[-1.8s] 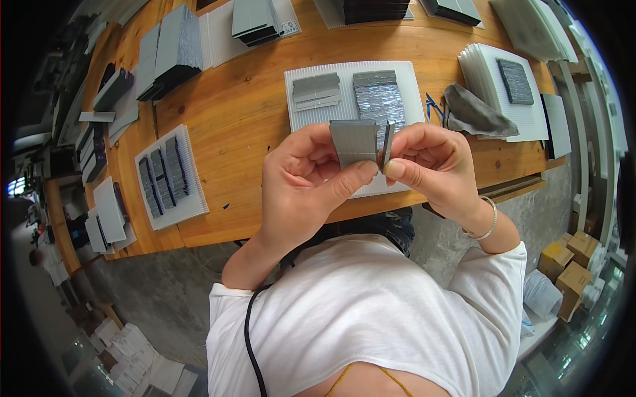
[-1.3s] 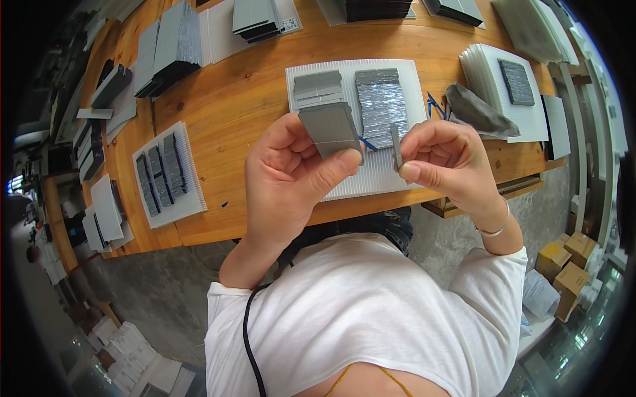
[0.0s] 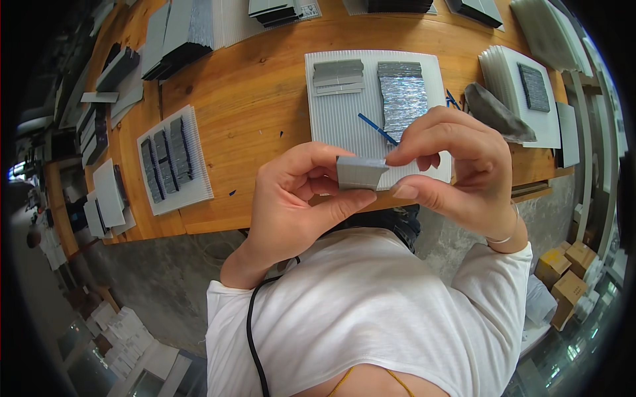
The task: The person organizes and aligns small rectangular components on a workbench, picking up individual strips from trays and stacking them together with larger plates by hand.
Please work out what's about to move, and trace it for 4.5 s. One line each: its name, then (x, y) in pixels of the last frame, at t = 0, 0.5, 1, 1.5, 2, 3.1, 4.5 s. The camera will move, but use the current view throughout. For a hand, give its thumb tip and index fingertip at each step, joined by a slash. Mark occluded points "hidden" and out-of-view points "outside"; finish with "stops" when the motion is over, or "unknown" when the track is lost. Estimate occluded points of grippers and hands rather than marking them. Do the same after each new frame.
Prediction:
stack of grey rectangular plates: (361, 173) (322, 189) (312, 192) (326, 193) (332, 194) (325, 175) (267, 159)
bundle of narrow grey strips: hidden hidden hidden hidden hidden (379, 162) (389, 201)
left hand: (366, 199)/(357, 163) (343, 215)/(331, 181) (336, 216)/(321, 180) (344, 215)/(334, 185) (348, 215)/(334, 182) (343, 204)/(324, 165) (390, 233)/(394, 210)
right hand: (398, 188)/(405, 160) (376, 204)/(379, 185) (351, 211)/(350, 189) (362, 202)/(361, 187) (366, 202)/(365, 189) (385, 189)/(378, 168) (402, 226)/(420, 202)

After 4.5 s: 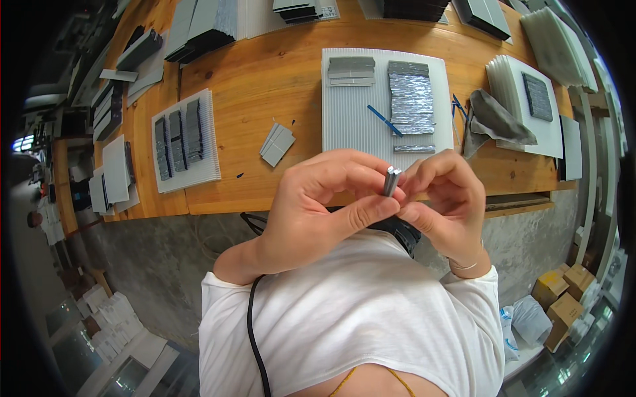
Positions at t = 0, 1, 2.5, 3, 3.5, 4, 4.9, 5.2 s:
bundle of narrow grey strips: (392, 182) (441, 182) (438, 210) (430, 216) (376, 234) (423, 77) (363, 85) (354, 81)
left hand: (391, 212)/(395, 191) (427, 210)/(436, 191) (426, 228)/(430, 220) (427, 235)/(434, 224) (390, 246)/(400, 223) (325, 95)/(330, 86) (326, 105)/(331, 92) (325, 86)/(321, 74)
right hand: (402, 208)/(421, 186) (434, 196)/(456, 185) (479, 211)/(485, 194) (436, 223)/(443, 202) (403, 231)/(402, 210) (436, 87)/(437, 74) (402, 87)/(397, 73) (390, 84)/(387, 72)

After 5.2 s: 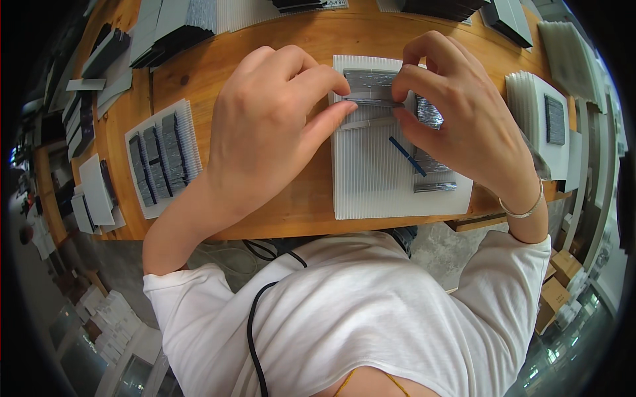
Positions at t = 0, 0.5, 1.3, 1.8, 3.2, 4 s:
bundle of narrow grey strips: (373, 101) (370, 96) (362, 93) (369, 92) stops
thin grey strip: (368, 123) (368, 123) (355, 123) (369, 98) (363, 98) hidden
left hand: (335, 105)/(332, 92) (338, 104)/(335, 93) (327, 130)/(319, 119) (346, 103)/(345, 83) (329, 112)/(314, 94) (402, 199)/(415, 184)
right hand: (415, 108)/(415, 95) (408, 106)/(404, 89) (387, 124)/(390, 113) (409, 102)/(412, 87) (401, 107)/(406, 97) (454, 201)/(455, 180)

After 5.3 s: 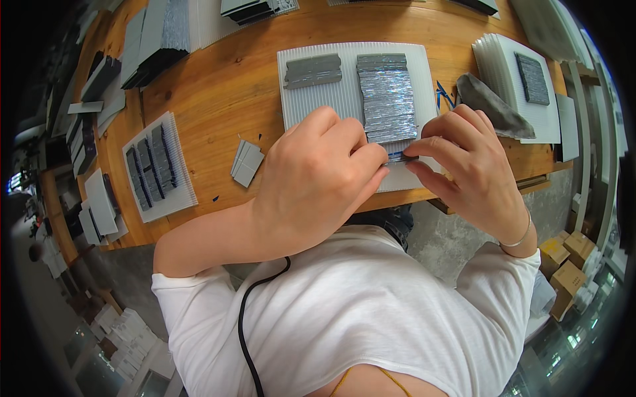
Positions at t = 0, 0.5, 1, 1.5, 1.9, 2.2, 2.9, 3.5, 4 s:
bundle of narrow grey strips: (397, 159) (396, 163) (386, 185) (398, 200) (411, 213) (416, 214) (416, 210) (407, 188) (409, 183)
right hand: (424, 168)/(424, 152) (424, 168)/(427, 157) (407, 220)/(406, 175) (392, 226)/(440, 219) (424, 224)/(411, 183) (417, 221)/(415, 207) (421, 215)/(412, 198) (403, 211)/(422, 188) (409, 202)/(427, 187)

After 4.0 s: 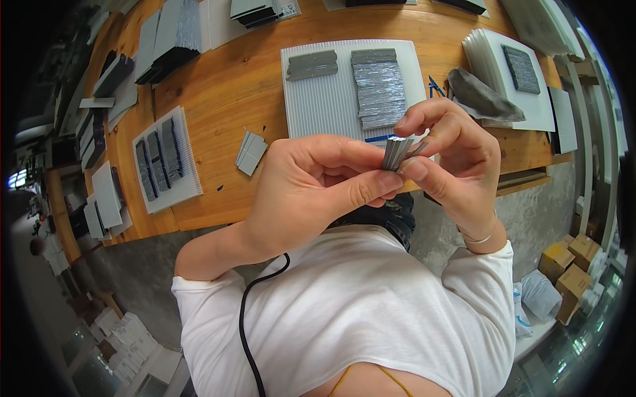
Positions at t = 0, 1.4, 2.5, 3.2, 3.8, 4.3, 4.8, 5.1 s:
bundle of narrow grey strips: (399, 155) (354, 124) (425, 187) (338, 162) (309, 76) stops
thin blue strip: (381, 138) (381, 138) (381, 138) (381, 138) (381, 138) (381, 138) (387, 136) (405, 137)
left hand: (388, 181)/(395, 163) (343, 152)/(359, 140) (406, 213)/(415, 192) (351, 201)/(346, 114) (297, 86)/(281, 70) (320, 111)/(317, 98) (353, 157)/(369, 140) (343, 162)/(354, 146)
right hand: (401, 172)/(416, 157) (488, 179)/(493, 173) (417, 198)/(416, 180) (371, 180)/(371, 158) (347, 77)/(348, 65) (407, 118)/(402, 103) (429, 155)/(420, 138) (440, 150)/(431, 131)

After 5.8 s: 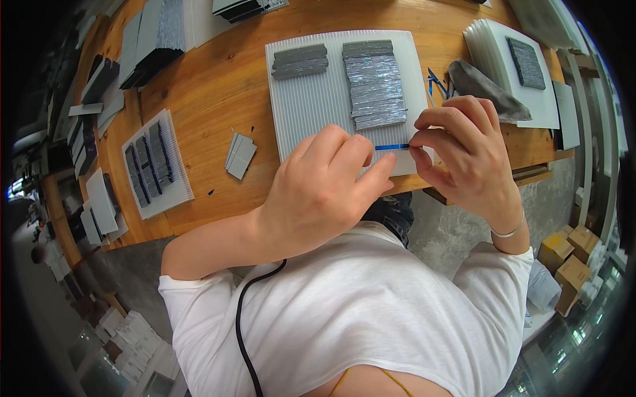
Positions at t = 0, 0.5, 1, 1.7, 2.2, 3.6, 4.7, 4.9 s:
thin blue strip: (393, 147) (398, 148) (403, 157) (386, 187) (374, 128) hidden hidden hidden
left hand: (374, 183)/(389, 160) (368, 154)/(361, 157) (378, 184)/(387, 160) (363, 195)/(375, 187) (336, 186)/(340, 168) (382, 129)/(350, 29) (267, 69)/(255, 34) (191, 62)/(214, 17)
right hand: (431, 152)/(426, 141) (428, 150)/(427, 143) (429, 158)/(431, 148) (414, 191)/(412, 177) (405, 133)/(407, 125) unknown

